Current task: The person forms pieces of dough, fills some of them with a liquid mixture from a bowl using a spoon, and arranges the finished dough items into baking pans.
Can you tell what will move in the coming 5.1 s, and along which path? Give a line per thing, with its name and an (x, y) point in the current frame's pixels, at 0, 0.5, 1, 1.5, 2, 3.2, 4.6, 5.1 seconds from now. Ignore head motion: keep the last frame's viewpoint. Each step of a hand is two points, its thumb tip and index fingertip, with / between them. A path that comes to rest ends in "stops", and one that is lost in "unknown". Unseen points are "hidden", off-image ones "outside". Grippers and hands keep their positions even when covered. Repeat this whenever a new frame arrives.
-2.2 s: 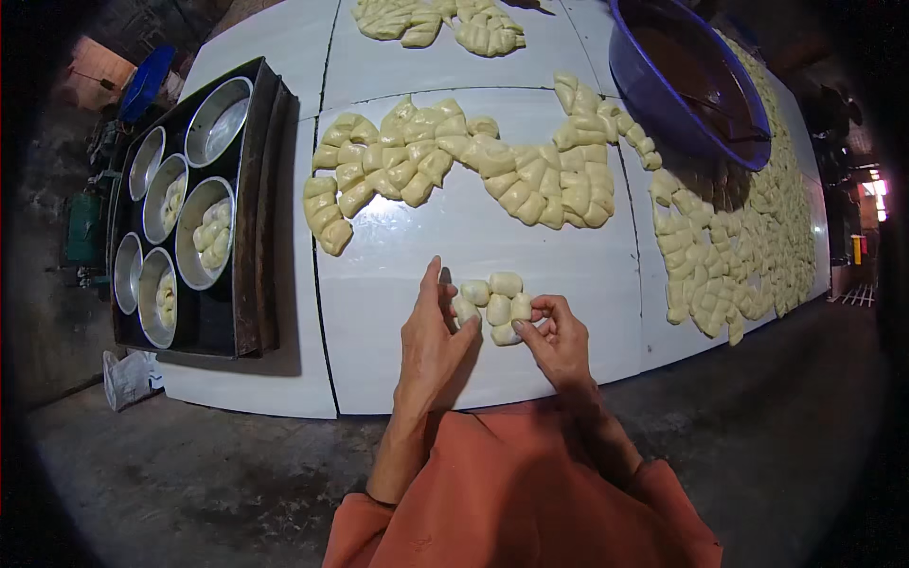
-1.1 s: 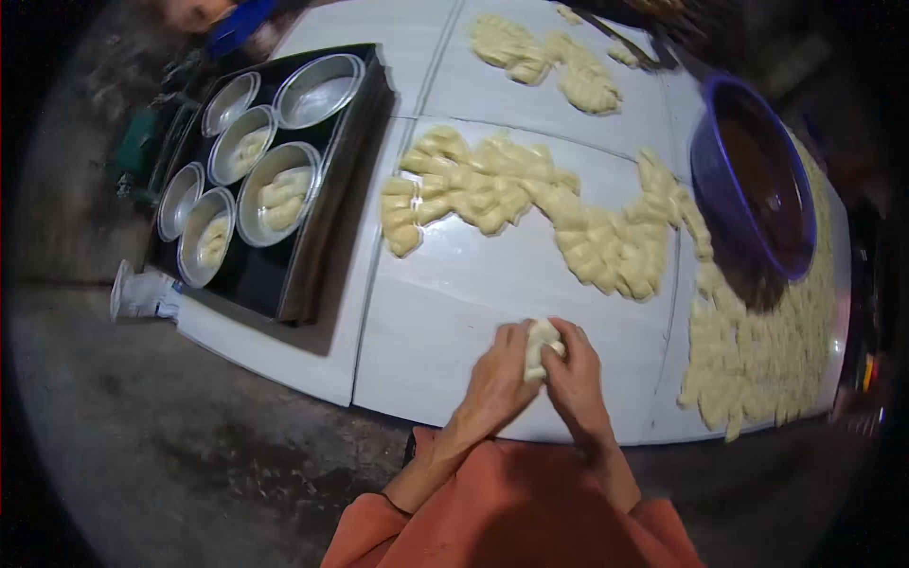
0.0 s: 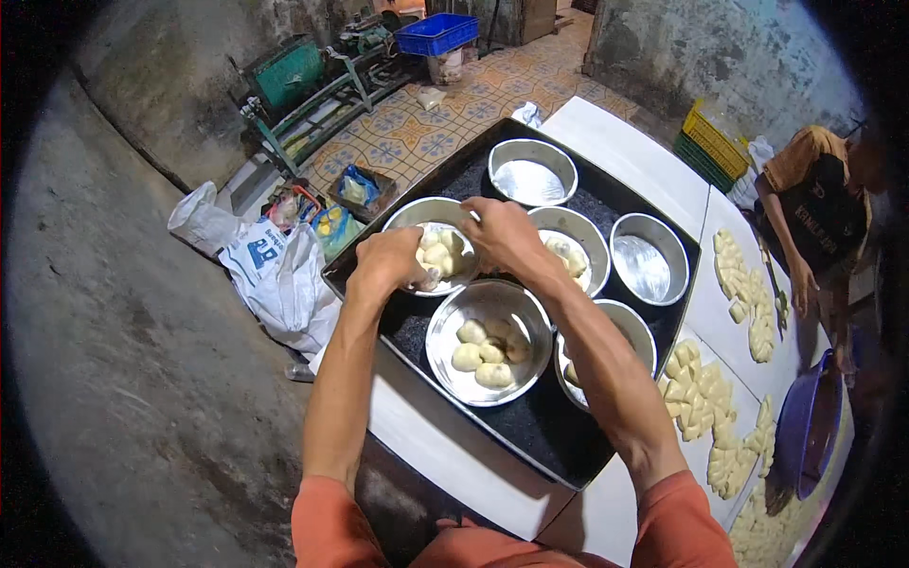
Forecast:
small dough piece: hidden hidden (697, 427) (690, 505) (690, 509) (752, 519) (772, 481) (810, 468)
small dough piece: hidden hidden hidden (686, 487) hidden (674, 471) stops
left hand: (422, 287)/(416, 239) (396, 277)/(388, 240) (678, 444)/(701, 425) (679, 501)/(703, 465) (678, 501)/(686, 495) (747, 540)/(761, 504) (775, 492)/(775, 459) (745, 494)/(751, 470)
right hand: (467, 225)/(466, 216) (738, 409)/(732, 403) (685, 430)/(695, 422) (691, 518)/(698, 500) (683, 508)/(682, 505) (763, 517)/(764, 510) (777, 482)/(778, 473) (818, 465)/(816, 461)

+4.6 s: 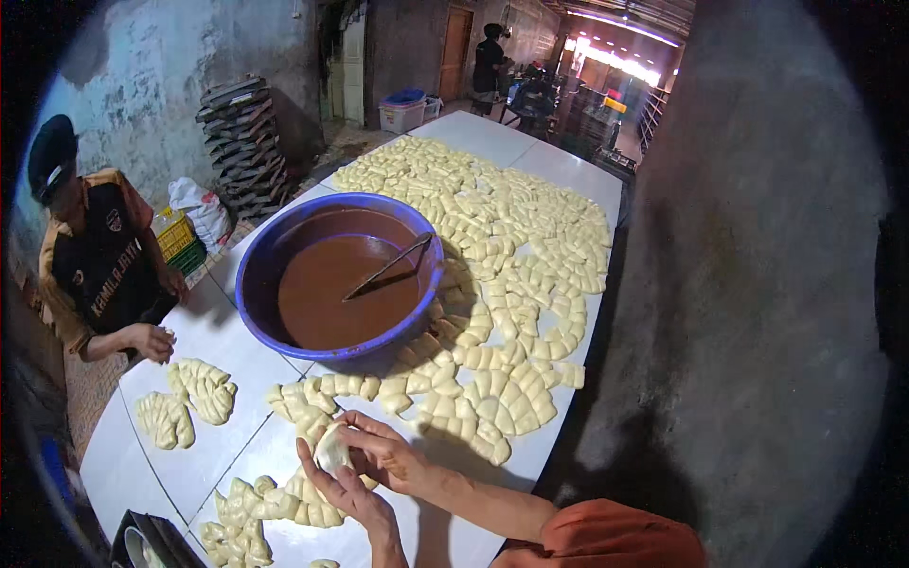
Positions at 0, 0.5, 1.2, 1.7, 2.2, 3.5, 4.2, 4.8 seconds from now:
small dough piece: (334, 450) (353, 326) (351, 339) (340, 328) (344, 339) (356, 497) (350, 541) (361, 543)
left hand: (336, 466)/(307, 437) (356, 483)/(331, 461) (352, 508)/(344, 494) (354, 520)/(349, 505) (358, 521)/(350, 505) (335, 508)/(344, 500) (329, 530)/(333, 520) (352, 549)/(357, 539)
right hand: (343, 430)/(335, 422) (348, 310)/(348, 308) (355, 347)/(357, 340) (339, 334)/(343, 328) (346, 345)/(351, 340) (358, 476)/(347, 468) (345, 537)/(342, 530) (351, 534)/(356, 527)

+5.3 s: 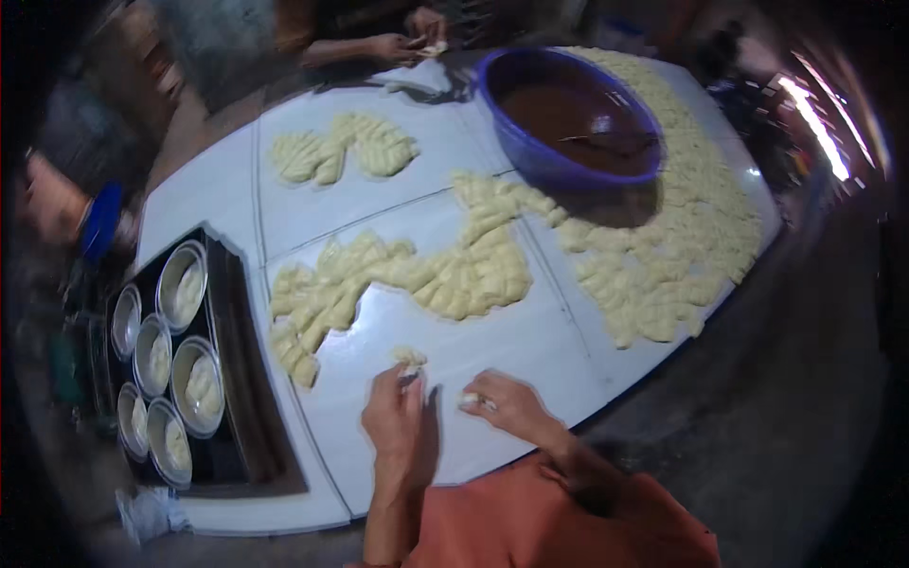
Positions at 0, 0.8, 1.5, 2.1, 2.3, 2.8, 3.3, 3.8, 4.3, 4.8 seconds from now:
small dough piece: (409, 358) (434, 372) (480, 357) (490, 342) (510, 298) (556, 163) (518, 219) (424, 311) (421, 317) (444, 348)
left hand: (419, 383)/(403, 365) (427, 361)/(426, 361) (468, 356)/(469, 357) (507, 352)/(485, 303) (532, 324)/(482, 278) (458, 334)/(454, 320) (493, 265)/(510, 261) (425, 321)/(427, 309) (426, 316)/(431, 309) (448, 342)/(457, 331)
right hand: (466, 407)/(472, 395) (594, 348)/(640, 294) (476, 373)/(468, 354) (498, 345)/(490, 326) (528, 278)/(514, 267) (556, 174)/(556, 174) (523, 195)/(517, 195) (443, 324)/(437, 297) (442, 346)/(432, 327) (448, 329)/(458, 323)

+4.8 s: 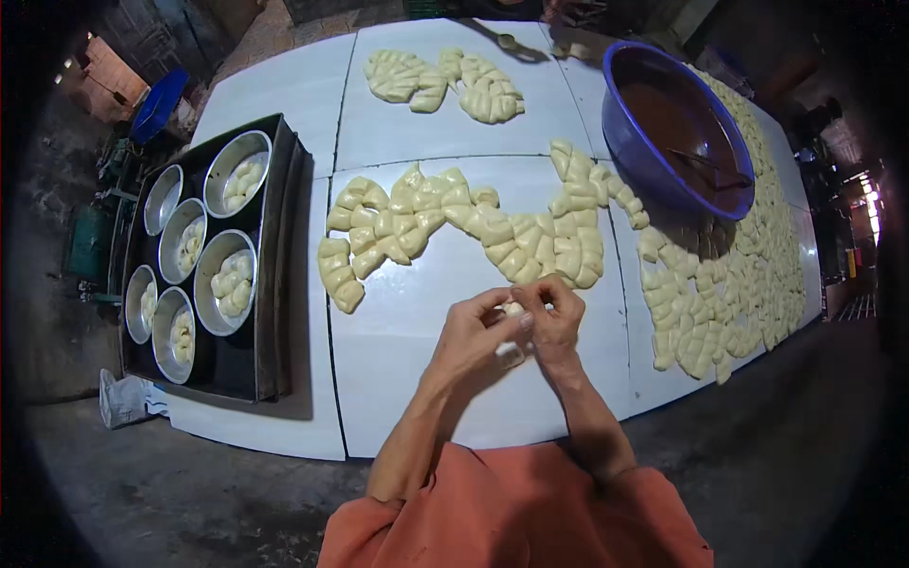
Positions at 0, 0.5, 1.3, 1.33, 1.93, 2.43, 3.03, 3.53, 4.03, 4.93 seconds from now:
small dough piece: (513, 311) (501, 342) (478, 362) stops
small dough piece: (486, 196) (486, 196) (485, 196) (488, 197) (555, 236) (582, 272) (669, 165) (676, 180) (545, 264) (522, 289)
left hand: (517, 306)/(526, 298) (493, 348)/(475, 309) (481, 325)/(465, 283) (484, 310)/(469, 270) (551, 243)/(547, 243) (601, 284)/(576, 224) (552, 279)/(545, 259) (597, 268)/(593, 258) (516, 258)/(520, 258) (513, 286)/(515, 275)
right hand: (517, 293)/(527, 290) (520, 338)/(515, 328) (493, 191)/(499, 170) (489, 197)/(493, 178) (563, 234)/(553, 219) (591, 259)/(591, 251) (661, 161)/(663, 164) (682, 158)/(675, 166) (552, 281)/(558, 247) (526, 292)/(533, 272)

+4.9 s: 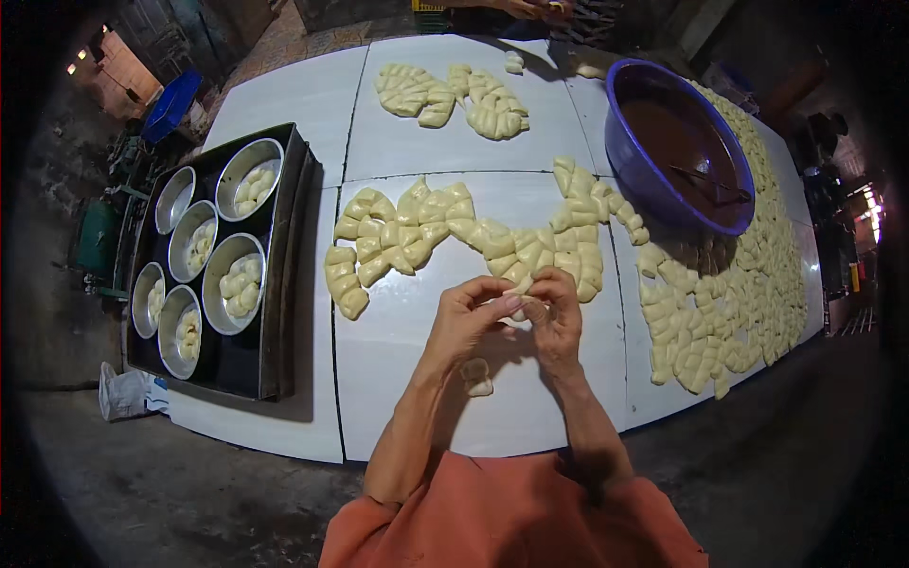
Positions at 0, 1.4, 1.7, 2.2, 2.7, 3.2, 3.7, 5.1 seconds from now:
small dough piece: (520, 300) (494, 374) stops
small dough piece: hidden (421, 245) (442, 258) (499, 277) (554, 305) (547, 302) (588, 283) (540, 282)
left hand: (512, 297)/(514, 287) (399, 294)/(390, 275) (408, 276)/(407, 243) (476, 292)/(476, 277) (480, 302)/(476, 269) (540, 313)/(539, 298) (620, 304)/(606, 264) (514, 279)/(520, 276)
right hand: (523, 303)/(531, 284) (424, 266)/(425, 248) (454, 275)/(454, 265) (484, 282)/(493, 263) (551, 305)/(547, 288) (552, 306)/(556, 291) (621, 260)/(613, 248) (544, 300)/(550, 260)

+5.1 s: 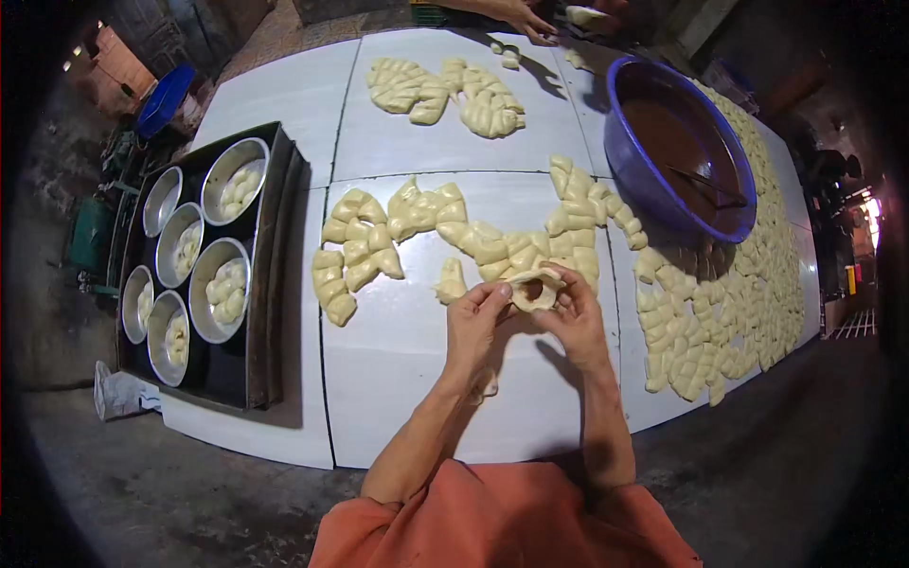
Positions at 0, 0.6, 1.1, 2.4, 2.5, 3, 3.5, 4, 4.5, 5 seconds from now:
small dough piece: (533, 290) (487, 308) (486, 327) (447, 396) (447, 396) hidden hidden hidden hidden hidden
small dough piece: (450, 281) (450, 281) (450, 281) (476, 290) (491, 300) (543, 323) (581, 320) (689, 207) (676, 193) (575, 294)
left hand: (505, 286)/(512, 282) (485, 288)/(488, 283) (487, 324)/(496, 314) (457, 299)/(462, 266) (459, 293)/(466, 260) (536, 337)/(520, 302) (593, 327)/(578, 276) (616, 309)/(602, 268) (580, 311)/(575, 296) (556, 289)/(568, 290)
right hand: (536, 309)/(544, 267) (497, 320)/(491, 305) (493, 312)/(508, 304) (486, 293)/(485, 284) (514, 298)/(513, 284) (558, 314)/(556, 299) (580, 316)/(588, 307) (695, 205)/(693, 196) (675, 184)/(670, 190) (598, 285)/(589, 269)

